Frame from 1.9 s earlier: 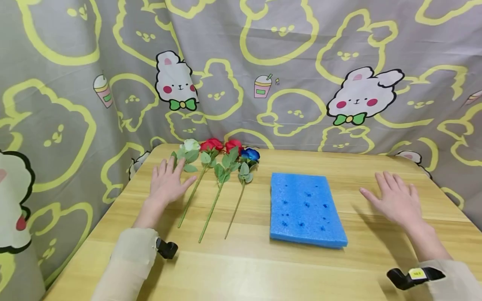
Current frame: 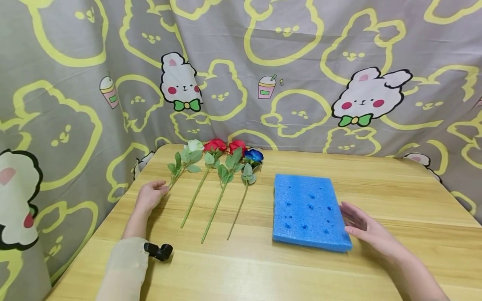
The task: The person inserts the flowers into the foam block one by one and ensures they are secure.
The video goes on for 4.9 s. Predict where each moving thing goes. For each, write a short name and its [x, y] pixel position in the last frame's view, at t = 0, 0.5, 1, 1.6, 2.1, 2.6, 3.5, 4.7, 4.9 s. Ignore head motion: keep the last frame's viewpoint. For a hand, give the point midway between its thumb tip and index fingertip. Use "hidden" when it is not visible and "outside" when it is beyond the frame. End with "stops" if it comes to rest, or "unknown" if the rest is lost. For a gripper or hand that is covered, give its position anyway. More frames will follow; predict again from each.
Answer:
white artificial rose: [185, 165] [183, 167] [184, 168] [187, 171] [190, 162] [205, 152] [245, 142] [287, 121] [295, 118]
left hand: [164, 186] [165, 191] [168, 196] [176, 201] [181, 194] [195, 188] [232, 184] [279, 177] [285, 174]

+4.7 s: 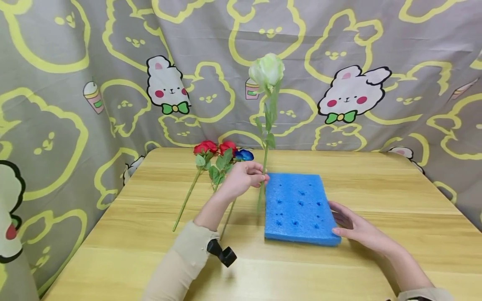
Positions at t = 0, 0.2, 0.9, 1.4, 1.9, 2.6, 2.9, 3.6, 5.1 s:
white artificial rose: [269, 120] [276, 117] [298, 110] [309, 107] [320, 105] [327, 113] [327, 115] [325, 119] [327, 125]
left hand: [267, 175] [273, 172] [296, 166] [307, 161] [316, 157] [322, 158] [321, 160] [319, 164] [319, 171]

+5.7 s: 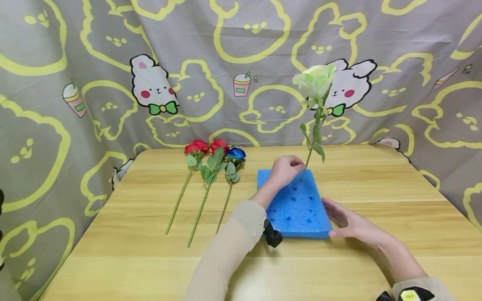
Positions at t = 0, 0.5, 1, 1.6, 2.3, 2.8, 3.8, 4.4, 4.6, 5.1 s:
left hand: [306, 166] [296, 160] [273, 158] [239, 163] [198, 170] [181, 177] [180, 189] [181, 192] [182, 194] [183, 196]

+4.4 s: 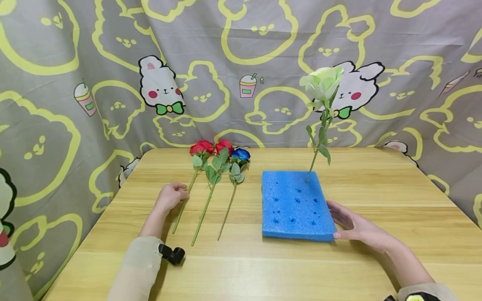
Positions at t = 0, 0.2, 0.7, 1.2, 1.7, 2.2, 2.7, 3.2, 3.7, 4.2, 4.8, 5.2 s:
red artificial rose: [197, 169] [198, 169] [197, 170] [191, 160] [188, 146] [205, 126] [222, 121] [235, 110] [259, 108] [272, 105] [281, 106] [282, 107]
left hand: [186, 191] [187, 194] [188, 196] [182, 189] [183, 177] [205, 165] [222, 166] [239, 160] [257, 157] [273, 155] [279, 152] [280, 152]

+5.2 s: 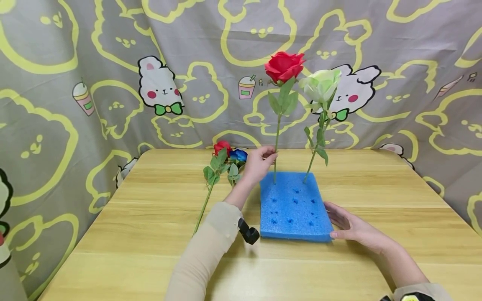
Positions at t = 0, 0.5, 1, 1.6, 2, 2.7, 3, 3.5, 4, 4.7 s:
red artificial rose: [280, 108] [282, 113] [282, 116] [284, 118] [285, 120] stops
left hand: [278, 153] [279, 157] [279, 160] [279, 163] [280, 166] [280, 167] [279, 167] [276, 171] [261, 173] [222, 172]

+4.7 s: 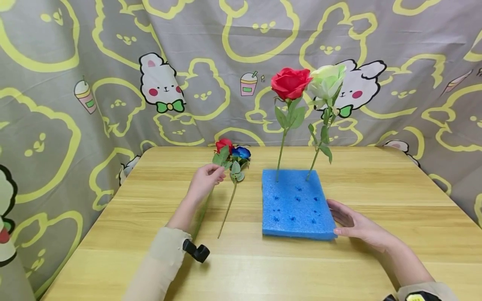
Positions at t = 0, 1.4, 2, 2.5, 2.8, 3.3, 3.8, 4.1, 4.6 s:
red artificial rose: [219, 163] [219, 163] [212, 180] [212, 182] [212, 181] [210, 170] [210, 160] [213, 150] [226, 136]
left hand: [224, 170] [210, 195] [209, 197] [209, 203] [208, 202] [208, 196] [210, 191] [214, 187] [228, 182]

